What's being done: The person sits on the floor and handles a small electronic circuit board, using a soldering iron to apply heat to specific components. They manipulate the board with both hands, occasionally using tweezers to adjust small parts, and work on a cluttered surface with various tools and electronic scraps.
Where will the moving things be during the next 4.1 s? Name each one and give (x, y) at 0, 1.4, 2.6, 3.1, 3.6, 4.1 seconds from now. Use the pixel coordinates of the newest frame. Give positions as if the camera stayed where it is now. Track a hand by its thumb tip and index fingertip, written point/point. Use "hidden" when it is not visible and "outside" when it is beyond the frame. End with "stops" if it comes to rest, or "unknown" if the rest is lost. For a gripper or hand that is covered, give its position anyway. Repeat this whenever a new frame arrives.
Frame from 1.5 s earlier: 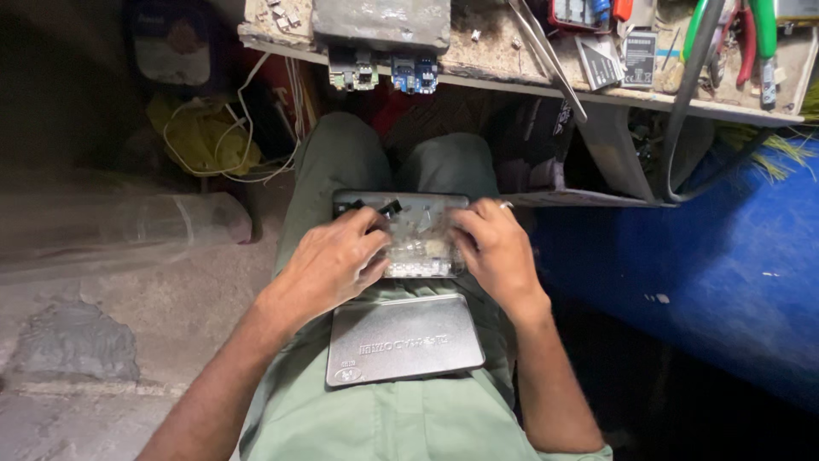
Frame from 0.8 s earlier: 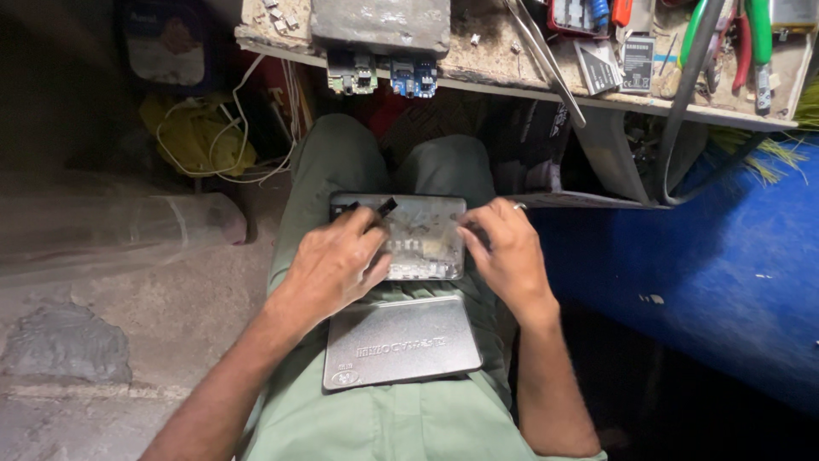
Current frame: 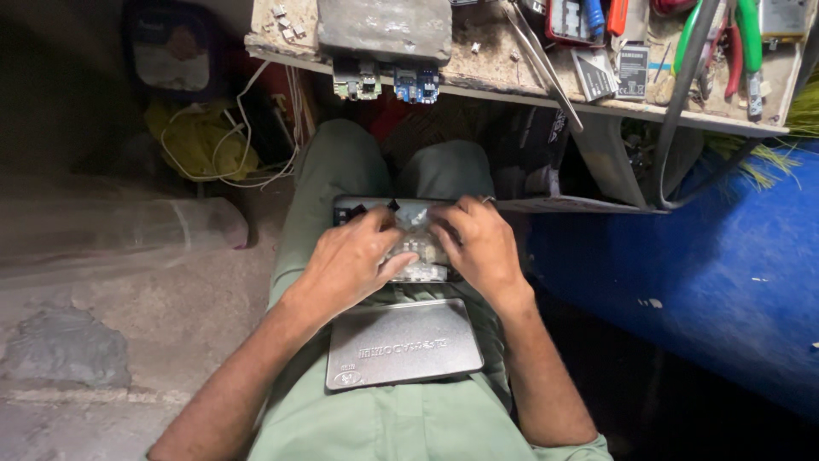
curved strip of small components: (421, 273) (388, 209) (387, 218) (389, 218) (391, 231) (400, 257)
left hand: (412, 260)/(400, 239) (374, 238)/(371, 205) (375, 247)/(370, 213) (374, 245)/(369, 210) (378, 256)/(367, 219) (420, 270)/(420, 226)
right hand: (434, 230)/(433, 212) (424, 257)/(417, 236) (443, 250)/(441, 237) (381, 277)/(382, 266) (462, 266)/(461, 268) (445, 256)/(446, 261)

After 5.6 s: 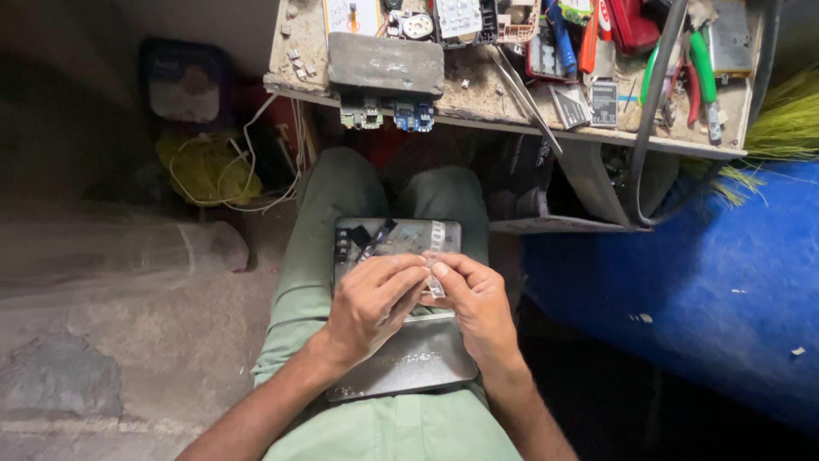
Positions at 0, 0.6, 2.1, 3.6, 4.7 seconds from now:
tin lid, black outside and silver inside: (404, 359) (404, 359) (404, 359) (411, 329) (396, 260)
clear strip of small connectors: (436, 259) (440, 265) (522, 37) hidden hidden
left hand: (424, 283)/(423, 269) (424, 299)/(436, 270) (362, 290)/(371, 261) (331, 347)/(346, 330) (346, 260)/(330, 242)
right hand: (441, 266)/(425, 257) (446, 270)/(432, 258) (526, 78)/(534, 54) (490, 298)/(472, 286) (457, 261)/(464, 252)

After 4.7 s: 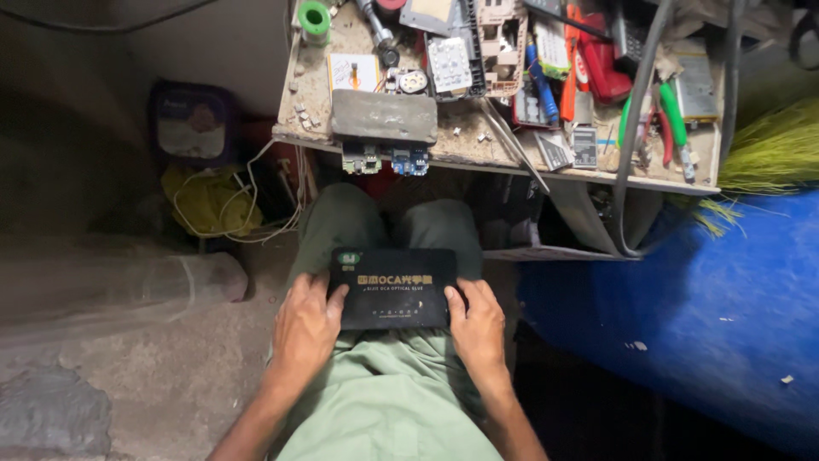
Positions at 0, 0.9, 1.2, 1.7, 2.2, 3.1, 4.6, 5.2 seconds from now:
tin lid, black outside and silver inside: (393, 288) (584, 139) hidden hidden hidden hidden hidden hidden
left hand: (344, 291)/(328, 272) (342, 380)/(333, 356) (340, 397)/(332, 379) (346, 362)/(342, 351) (324, 322)/(324, 313) (322, 277)/(319, 261) (322, 273)/(321, 258) (320, 280)/(316, 267)
right hand: (452, 290)/(459, 281) (678, 222)/(674, 188) outside outside outside (491, 115)/(490, 99) (471, 111)/(479, 98) (543, 105)/(548, 94)

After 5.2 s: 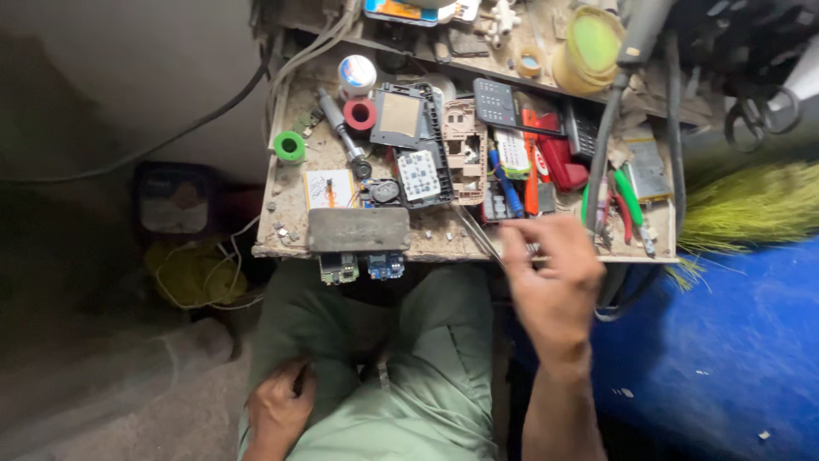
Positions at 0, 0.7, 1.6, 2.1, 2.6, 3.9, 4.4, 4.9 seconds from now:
orange utility knife: (530, 168) (530, 168) (652, 158) (538, 217) (514, 188) (523, 193) (487, 208) (483, 206)
left hand: (308, 372)/(303, 358) (308, 373)/(305, 359) (308, 374)/(310, 363) (262, 343)/(260, 324) (368, 89)/(364, 89) (376, 58)/(374, 49) (351, 93)/(341, 103) (264, 198)/(267, 198)
right hand: (506, 233)/(509, 224) (533, 233)/(544, 229) (714, 165)/(698, 160) (523, 173)/(520, 133) (504, 195)/(504, 173) (518, 203)/(517, 180) (471, 213)/(471, 187) (468, 210)/(465, 182)

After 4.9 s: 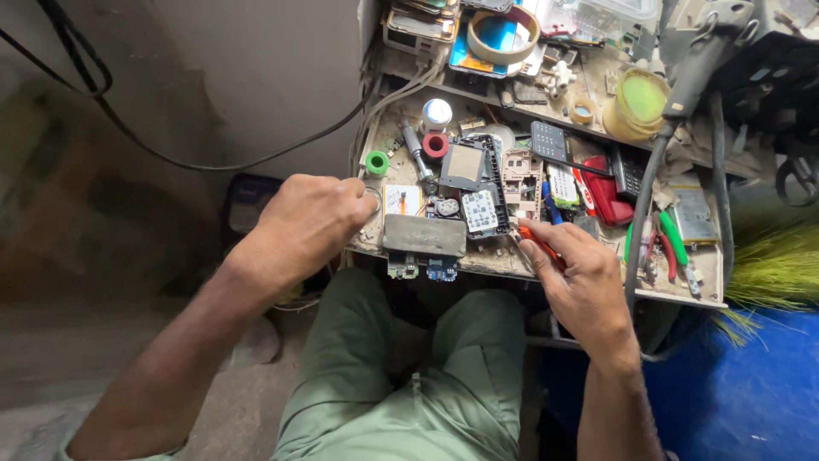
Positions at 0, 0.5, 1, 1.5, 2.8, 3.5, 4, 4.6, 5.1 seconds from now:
orange utility knife: (539, 243) (453, 211) (386, 193) (380, 194) (523, 247) (440, 308) (429, 306) (467, 251) (417, 179)
small round flux tin: (372, 202) (364, 198) (368, 198) (368, 199) (408, 172) (409, 179) stops
left hand: (353, 211)/(356, 211) (368, 221)/(357, 163) (373, 218)/(350, 154) (373, 216)/(349, 153) (412, 189)/(412, 124) (374, 298)/(372, 281) (381, 303)/(382, 286) (370, 256)/(366, 233) (411, 195)/(401, 117)
right hand: (525, 245)/(524, 220) (455, 224)/(452, 199) (393, 200)/(395, 190) (389, 201)/(391, 192) (526, 260)/(528, 240) (446, 326)/(450, 311) (439, 323)/(439, 310) (470, 264)/(472, 243) (425, 187)/(429, 180)

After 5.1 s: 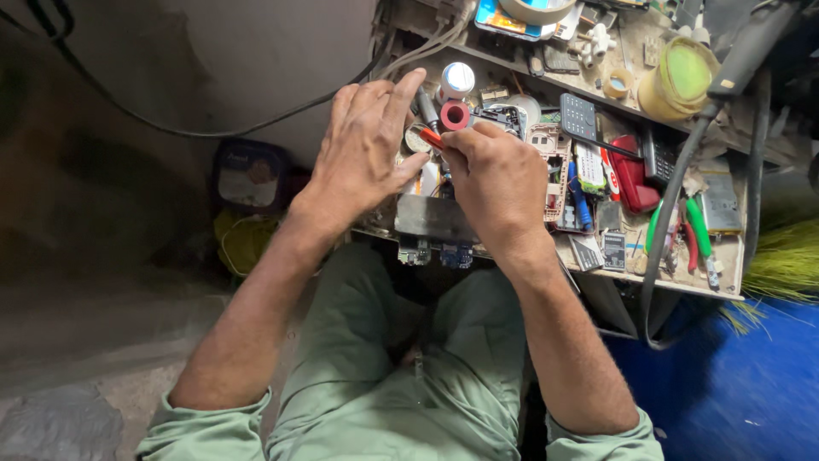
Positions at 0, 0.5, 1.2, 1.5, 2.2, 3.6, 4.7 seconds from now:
orange utility knife: (434, 140) (435, 141) (450, 146) (477, 168) (479, 290) (629, 222) (629, 222)
gray rectangular metal block: (435, 219) (435, 219) (435, 219) (435, 219) (435, 219) (435, 219) (447, 195)
left hand: (424, 158)/(419, 66) (423, 152)/(412, 53) (418, 156)/(413, 53) (423, 158)/(406, 50) (364, 258)/(354, 219) (346, 289)/(340, 263) (377, 205)/(373, 172)
right hand: (441, 149)/(446, 141) (442, 152)/(444, 143) (462, 158)/(461, 140) (489, 181)/(490, 160) (483, 309)/(491, 291) (495, 246)/(504, 218) (454, 220)/(466, 175)

